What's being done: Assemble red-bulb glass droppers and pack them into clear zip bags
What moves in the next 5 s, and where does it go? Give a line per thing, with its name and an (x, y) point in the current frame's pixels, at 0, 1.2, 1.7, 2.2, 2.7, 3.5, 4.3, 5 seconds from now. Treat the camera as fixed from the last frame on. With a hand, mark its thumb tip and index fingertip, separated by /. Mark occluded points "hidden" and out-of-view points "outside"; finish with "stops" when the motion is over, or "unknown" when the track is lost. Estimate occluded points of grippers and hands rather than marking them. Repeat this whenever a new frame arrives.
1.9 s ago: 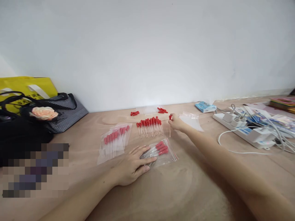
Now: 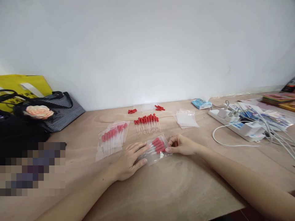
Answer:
clear zip bag: (155, 151) (152, 159) (111, 137) (108, 140) (100, 144) stops
clear zip bag: hidden hidden (188, 118) (186, 116) (152, 155) (149, 156) (146, 159) (146, 159)
bunch of red-bulb droppers: (147, 123) (147, 123) (147, 123) (147, 123) (147, 123) (145, 124) (150, 122) (156, 121)
left hand: (145, 159)/(151, 147) (150, 141)/(146, 136) (109, 126)/(103, 120) (102, 130)/(98, 128) (145, 148)/(149, 143) (153, 169)/(157, 153) (148, 125)/(142, 120) (153, 123)/(152, 119)
right hand: (166, 149)/(171, 151) (154, 139)/(157, 140) (170, 126)/(170, 125) (183, 121)/(183, 122) (149, 148)/(147, 154) (141, 123)/(141, 117) (157, 124)/(153, 116) (160, 122)/(159, 117)

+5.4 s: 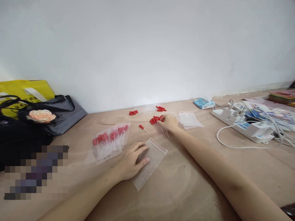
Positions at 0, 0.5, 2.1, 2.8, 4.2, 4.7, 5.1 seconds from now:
clear zip bag: (148, 162) (148, 162) (149, 163) (151, 160) (152, 156) stops
red-bulb glass dropper: hidden (164, 120) (152, 162) (155, 158) hidden hidden hidden
red-bulb glass dropper: (144, 130) (144, 130) (144, 130) (149, 127) (158, 152) (157, 152) hidden
left hand: (148, 159)/(150, 149) (144, 162)/(149, 157) (146, 170)/(154, 158) (140, 171)/(148, 161) (143, 170)/(147, 151) (141, 167)/(147, 152) (142, 167)/(148, 153)
right hand: (159, 122)/(161, 122) (162, 117)/(163, 123) (160, 157)/(164, 162) (147, 129)/(145, 123) (164, 150)/(165, 148) (166, 155)/(162, 143) (164, 150)/(161, 140)

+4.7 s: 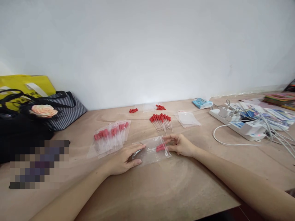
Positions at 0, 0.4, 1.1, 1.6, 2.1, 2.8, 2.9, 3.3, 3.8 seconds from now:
red-bulb glass dropper: hidden hidden (165, 121) (177, 131) (166, 137) (153, 146) stops
red-bulb glass dropper: hidden hidden hidden hidden hidden hidden hidden (169, 121) (177, 128)
left hand: (141, 161)/(147, 147) (142, 161)/(147, 148) (142, 161)/(149, 151) (141, 159)/(147, 152) (142, 159)/(147, 147) (142, 160)/(147, 149) (142, 160)/(146, 150) (141, 159)/(140, 154) (142, 159)/(145, 149)
right hand: (165, 150)/(161, 139) (163, 146)/(160, 136) (159, 118)/(162, 120) (182, 120)/(182, 118) (172, 132)/(173, 131) (166, 131)/(166, 132) (169, 124)/(169, 124) (166, 118)/(168, 119) (181, 120)/(183, 119)

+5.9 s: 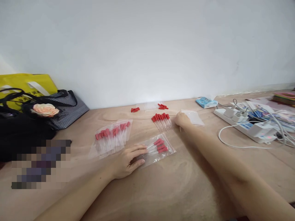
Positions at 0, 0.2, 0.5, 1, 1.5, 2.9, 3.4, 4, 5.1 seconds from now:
clear zip bag: (155, 150) (155, 149) (155, 146) (154, 146) (154, 145) (153, 147) (153, 147) (155, 148) (104, 139)
red-bulb glass dropper: hidden (178, 119) (178, 129) (175, 137) (169, 139) (161, 147) hidden hidden hidden
left hand: (143, 160)/(150, 153) (142, 161)/(152, 158) (143, 159)/(152, 155) (143, 158)/(152, 153) (143, 158)/(152, 150) (145, 159)/(151, 148) (144, 159)/(151, 149) (147, 151)/(150, 141) (112, 127)/(105, 124)

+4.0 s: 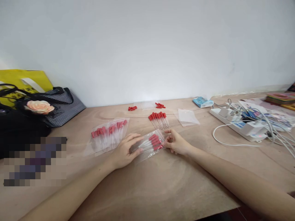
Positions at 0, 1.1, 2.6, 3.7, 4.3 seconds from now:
clear zip bag: (150, 145) (100, 137) (99, 140) stops
clear zip bag: hidden (186, 116) (157, 152) (156, 151) (156, 150)
red-bulb glass dropper: hidden hidden (167, 119) (179, 127) (171, 132)
left hand: (142, 148)/(145, 139) (108, 125)/(101, 122) (143, 155)/(153, 149) (145, 159)/(150, 151) (146, 158)/(151, 145)
right hand: (162, 144)/(165, 134) (181, 123)/(180, 121) (167, 117)/(168, 118) (177, 125)/(183, 116) (171, 132)/(172, 130)

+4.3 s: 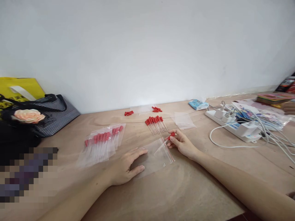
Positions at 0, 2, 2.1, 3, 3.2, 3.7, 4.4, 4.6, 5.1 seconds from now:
red-bulb glass dropper: (168, 138) (155, 158) (155, 158) (155, 158) (155, 158) hidden hidden hidden hidden
red-bulb glass dropper: hidden hidden (164, 123) (175, 136) (166, 145) (156, 152) stops
red-bulb glass dropper: hidden hidden hidden hidden hidden hidden (161, 122) (161, 122) (178, 130)
left hand: (143, 167)/(148, 152) (140, 170)/(148, 163) (140, 172)/(148, 163) (141, 172)/(150, 158) (142, 172)/(149, 155) (142, 172)/(150, 157) stops

